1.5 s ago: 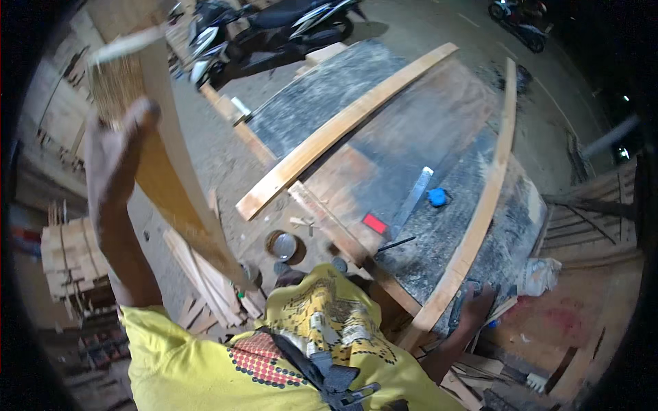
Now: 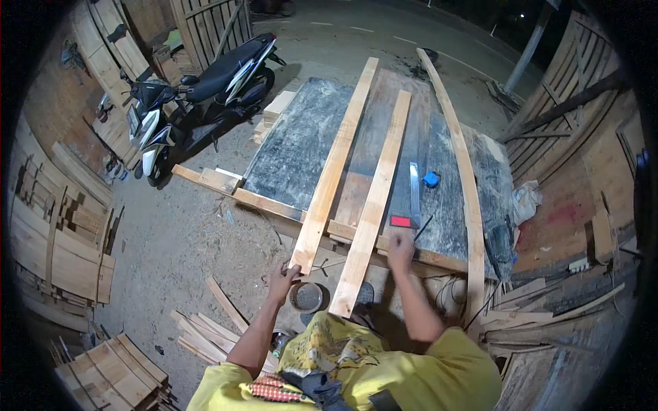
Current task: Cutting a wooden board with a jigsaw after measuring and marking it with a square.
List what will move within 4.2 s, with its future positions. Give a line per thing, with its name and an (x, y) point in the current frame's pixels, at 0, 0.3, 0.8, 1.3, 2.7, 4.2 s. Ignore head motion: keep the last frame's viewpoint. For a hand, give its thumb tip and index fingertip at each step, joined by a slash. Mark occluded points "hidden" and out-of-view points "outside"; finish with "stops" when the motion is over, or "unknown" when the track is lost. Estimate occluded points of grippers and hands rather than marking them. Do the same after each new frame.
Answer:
short wooden plank: (377, 195) (378, 202) (415, 195) (412, 196) hidden (295, 216)
medium wooden plank: (337, 159) (339, 164) (339, 182) (347, 182) (322, 201) (329, 184)
left hand: (297, 268)/(292, 258) (310, 257)/(306, 242) (311, 260)/(303, 229) (323, 263)/(313, 230) (273, 323)/(273, 317) (261, 323)/(277, 323)
right hand: (391, 235)/(394, 239) (349, 281)/(362, 271) (437, 230)/(420, 202) (439, 235)/(421, 207) (293, 299)/(313, 274) (291, 238)/(275, 242)

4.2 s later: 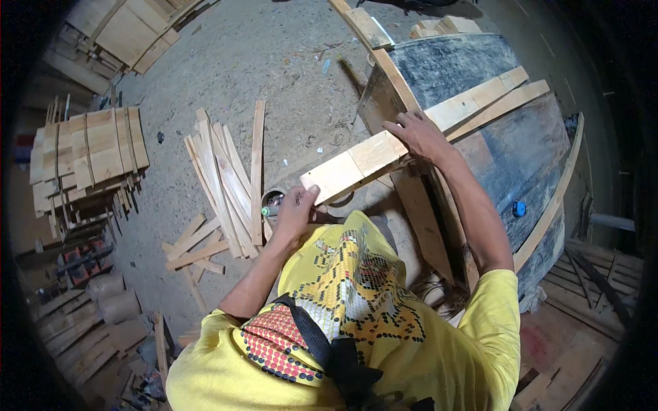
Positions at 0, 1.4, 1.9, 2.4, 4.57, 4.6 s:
short wooden plank: (432, 121) (430, 135) (432, 137) (442, 132) (443, 111) (446, 110)
medium wooden plank: (468, 125) (448, 141) (445, 144) (456, 136) (455, 117) (458, 116)
left hand: (309, 184)/(321, 195) (318, 200)/(312, 196) (307, 197)/(307, 192) (309, 194)/(309, 188) (300, 151)/(294, 151) (303, 150)/(296, 150)
right hand: (405, 133)/(387, 122) (397, 154)/(384, 139) (393, 159)/(379, 139) (407, 141)/(389, 127) (394, 136)/(387, 108) (396, 137)/(392, 108)

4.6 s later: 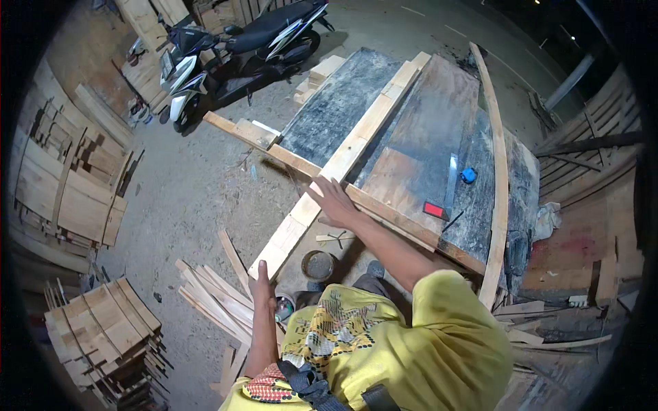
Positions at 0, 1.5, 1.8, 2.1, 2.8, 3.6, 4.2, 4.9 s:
short wooden plank: (341, 162) (546, 286) outside outside outside (500, 395) stops
medium wooden plank: (358, 156) (545, 276) (522, 404) outside outside (518, 389) stops
long wooden plank: (501, 190) (501, 190) (501, 190) (501, 190) (501, 190) (501, 190) (488, 293) (464, 285)
black power cord: hidden hidden (464, 320) (464, 320) (464, 320) (464, 320) (464, 320) (450, 317)
left hand: (263, 262)/(261, 263) (511, 342)/(518, 313) outside/(482, 408) outside (360, 375)/(359, 368) (336, 357)/(330, 349) (370, 305)/(365, 304) (429, 341)/(419, 331)
right hand: (324, 208)/(305, 190) (415, 348)/(449, 345) outside outside outside (473, 389)/(480, 387) (431, 387)/(430, 384) (416, 365)/(418, 364)

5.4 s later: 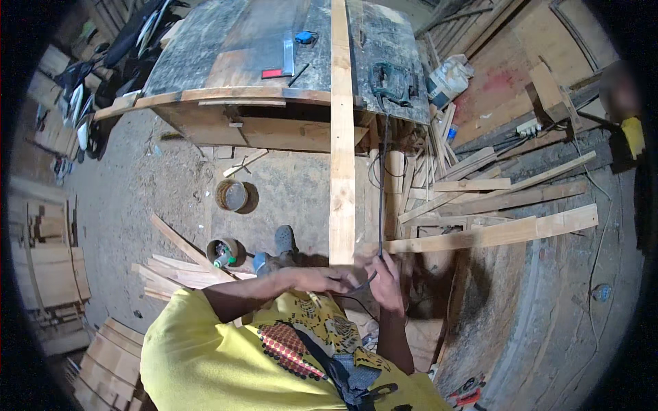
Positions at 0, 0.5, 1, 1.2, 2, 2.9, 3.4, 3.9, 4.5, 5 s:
long wooden plank: (342, 139) (338, 138) (301, 131) (315, 126) (257, 130) (238, 113) (232, 133) (234, 143) (240, 112) (226, 129)
black pencil: (298, 74) (298, 74) (298, 74) (298, 74) (298, 74) (298, 74) (304, 84) (314, 75) (314, 43) (300, 27)
black power cord: (382, 195) (414, 225) (372, 206) (372, 206) hidden hidden hidden hidden hidden hidden
left hand: (346, 294)/(354, 287) (335, 256)/(328, 254) (274, 278)/(258, 253) (283, 290)/(271, 251) (165, 317)/(165, 319) (172, 214)/(154, 220) (225, 123)/(202, 116) (230, 129)/(207, 126) (221, 132)/(196, 127) (188, 198)/(165, 192)
right hand: (381, 257)/(370, 254) (421, 283)/(424, 279) (376, 226)/(382, 209) (348, 159)/(347, 148) (262, 87)/(267, 87) (262, 104)/(257, 103) (315, 77)/(310, 74) (327, 71)/(321, 68) (313, 51)/(313, 38) (295, 34)/(296, 37)

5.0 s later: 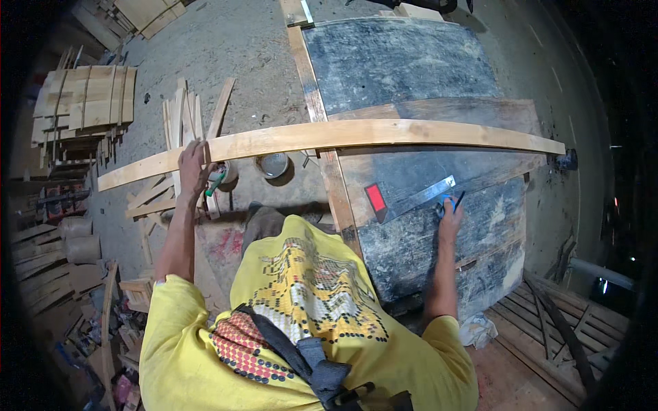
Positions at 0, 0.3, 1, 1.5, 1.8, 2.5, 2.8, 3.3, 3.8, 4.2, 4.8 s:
long wooden plank: (329, 134) (335, 145) stops
blue tape measure: (448, 206) (359, 188) (396, 174) (219, 161) (216, 162) (269, 145) (379, 133) (388, 142) (385, 141) (395, 143) (393, 147)
black pencil: (459, 201) (376, 174) (395, 169) (217, 154) (216, 156) (270, 148) (381, 134) (382, 151) (382, 150) (398, 162) (364, 158)
left hand: (211, 164)/(203, 140) (276, 179)/(278, 173) (130, 184)/(131, 182) (147, 173)/(150, 172) (147, 173)/(149, 172) (143, 176)/(141, 177) (265, 126)/(265, 121) (358, 140)/(360, 134) (370, 142)/(371, 136) stops
right hand: (447, 198)/(446, 196) (365, 183)/(363, 181) (394, 177)/(393, 171) (225, 159)/(232, 154) (223, 160)/(231, 155) (280, 154)/(279, 147) (387, 141)/(380, 133) (386, 150)/(390, 136) (382, 143)/(389, 139) (378, 148)/(374, 148) (347, 151)/(349, 147)

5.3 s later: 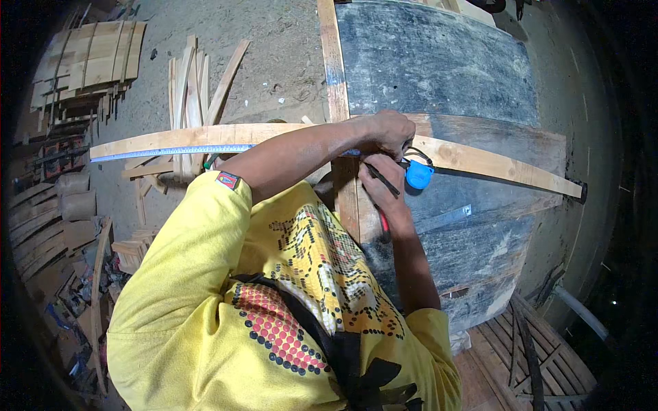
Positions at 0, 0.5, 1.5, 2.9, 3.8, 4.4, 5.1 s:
long wooden plank: (350, 140) (350, 140) (350, 140) (357, 139) (382, 144) stops
blue tape measure: (418, 175) (418, 175) (385, 253) (428, 312) stops
try square with red handle: (427, 223) (427, 223) (427, 223) (414, 209) (359, 147) stops
black pencil: (382, 180) (385, 178) (389, 263) (360, 235) (339, 199) (333, 187) (332, 194)
left hand: (395, 156)/(398, 149) (396, 156)/(399, 147) (297, 233)/(291, 224) (327, 114)/(334, 101) (316, 186)/(357, 137) (322, 179)/(353, 139) (319, 179)/(352, 140)
right hand: (365, 166)/(367, 162) (366, 167)/(367, 163) (380, 256)/(385, 242) (367, 222)/(379, 206) (347, 179)/(347, 173) (348, 177)/(362, 175) (343, 176)/(349, 172)

